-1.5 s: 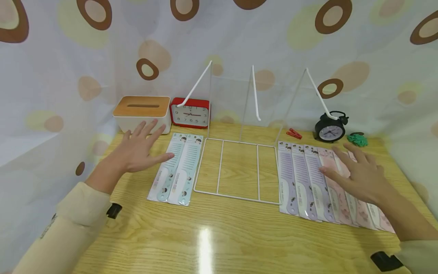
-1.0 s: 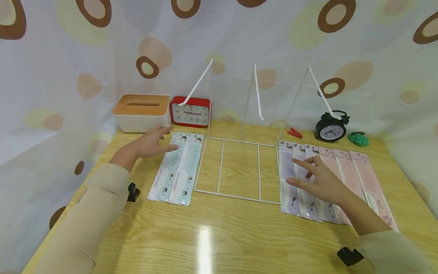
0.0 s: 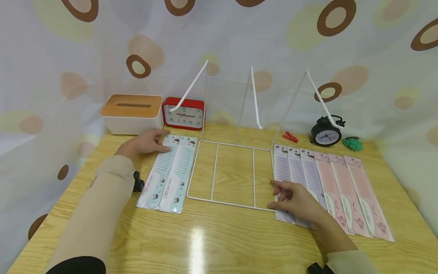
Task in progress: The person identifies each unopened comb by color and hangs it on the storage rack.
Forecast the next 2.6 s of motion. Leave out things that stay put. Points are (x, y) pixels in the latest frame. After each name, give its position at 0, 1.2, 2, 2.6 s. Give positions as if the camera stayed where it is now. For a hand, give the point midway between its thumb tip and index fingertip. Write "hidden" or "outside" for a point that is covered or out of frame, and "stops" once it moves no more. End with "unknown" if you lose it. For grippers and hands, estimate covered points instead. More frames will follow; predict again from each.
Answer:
packaged green comb: (158, 170) (165, 162) (173, 156) (197, 114)
left hand: (178, 140) (169, 126) (179, 112) (200, 81)

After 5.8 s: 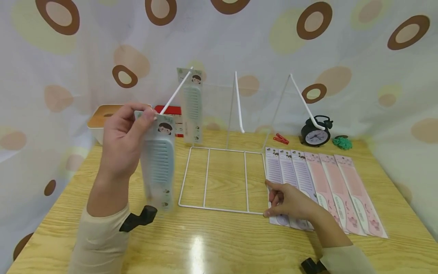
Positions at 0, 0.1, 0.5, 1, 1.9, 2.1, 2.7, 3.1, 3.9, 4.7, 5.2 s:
packaged green comb: (159, 160) (164, 159) (177, 134) (181, 130) (177, 127) stops
packaged purple comb: (274, 177) (274, 177) (274, 177) (274, 177) (274, 177) (280, 188) (278, 183) (280, 177) (267, 202) (234, 162) (231, 122)
left hand: (163, 114) (164, 112) (171, 112) (174, 112) (189, 186) (192, 189) stops
right hand: (267, 193) (267, 193) (267, 193) (267, 192) (274, 160) (274, 161) (275, 157) (280, 140) (281, 151) (250, 117) (249, 101)

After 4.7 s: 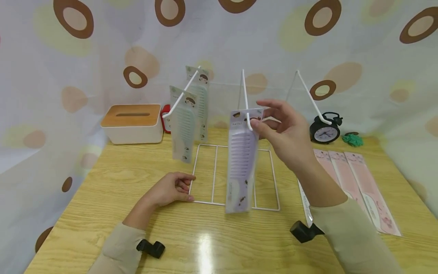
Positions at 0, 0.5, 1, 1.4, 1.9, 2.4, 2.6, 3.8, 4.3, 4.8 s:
packaged purple comb: (242, 160) (239, 121) (239, 116) stops
packaged purple comb: (319, 189) (319, 189) (319, 189) (319, 189) (318, 187) (317, 185) (319, 186) (256, 174) (241, 151) (239, 131)
right hand: (257, 115) (256, 99) (274, 121) (295, 143) (301, 152) (305, 140) (310, 140) (260, 120) (256, 110) (254, 104)

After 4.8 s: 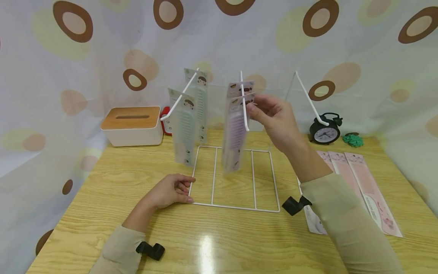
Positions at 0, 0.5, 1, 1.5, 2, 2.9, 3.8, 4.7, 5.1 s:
packaged purple comb: (311, 215) (311, 215) (311, 215) (314, 191) (319, 188) (249, 176) (237, 150) stops
packaged purple comb: (236, 133) (238, 107) stops
packaged pink comb: (326, 162) (326, 162) (326, 162) (326, 162) (326, 162) (326, 162) (326, 162) (326, 162) (338, 188)
right hand: (252, 105) (283, 126) (300, 150) (305, 150) (317, 137) (259, 132) (281, 132) (319, 150) (316, 154)

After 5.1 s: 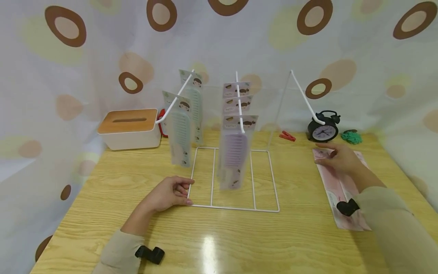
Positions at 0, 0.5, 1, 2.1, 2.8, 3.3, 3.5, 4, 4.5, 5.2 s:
packaged pink comb: (336, 187) (329, 191) (316, 196) (301, 160) (283, 113) stops
packaged pink comb: (350, 186) (350, 186) (350, 186) (350, 186) (350, 186) (350, 186) (350, 186) (350, 186) (354, 187) (348, 196)
right hand: (315, 152) (309, 151) (318, 142) (324, 112) (308, 87) (318, 101) (327, 114) (332, 145) (331, 155) (326, 155)

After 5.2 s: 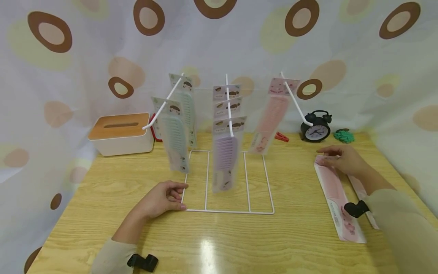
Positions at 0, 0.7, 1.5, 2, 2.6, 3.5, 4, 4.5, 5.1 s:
packaged pink comb: (337, 196) (336, 195) (304, 164) (291, 161) (278, 127) stops
packaged pink comb: (360, 190) (360, 190) (360, 190) (360, 190) (360, 190) (360, 190) (364, 193) (362, 190) (351, 188)
right hand: (319, 155) (340, 142) (327, 120) (312, 115) (308, 96) (334, 142) (339, 157) (342, 158) (337, 151)

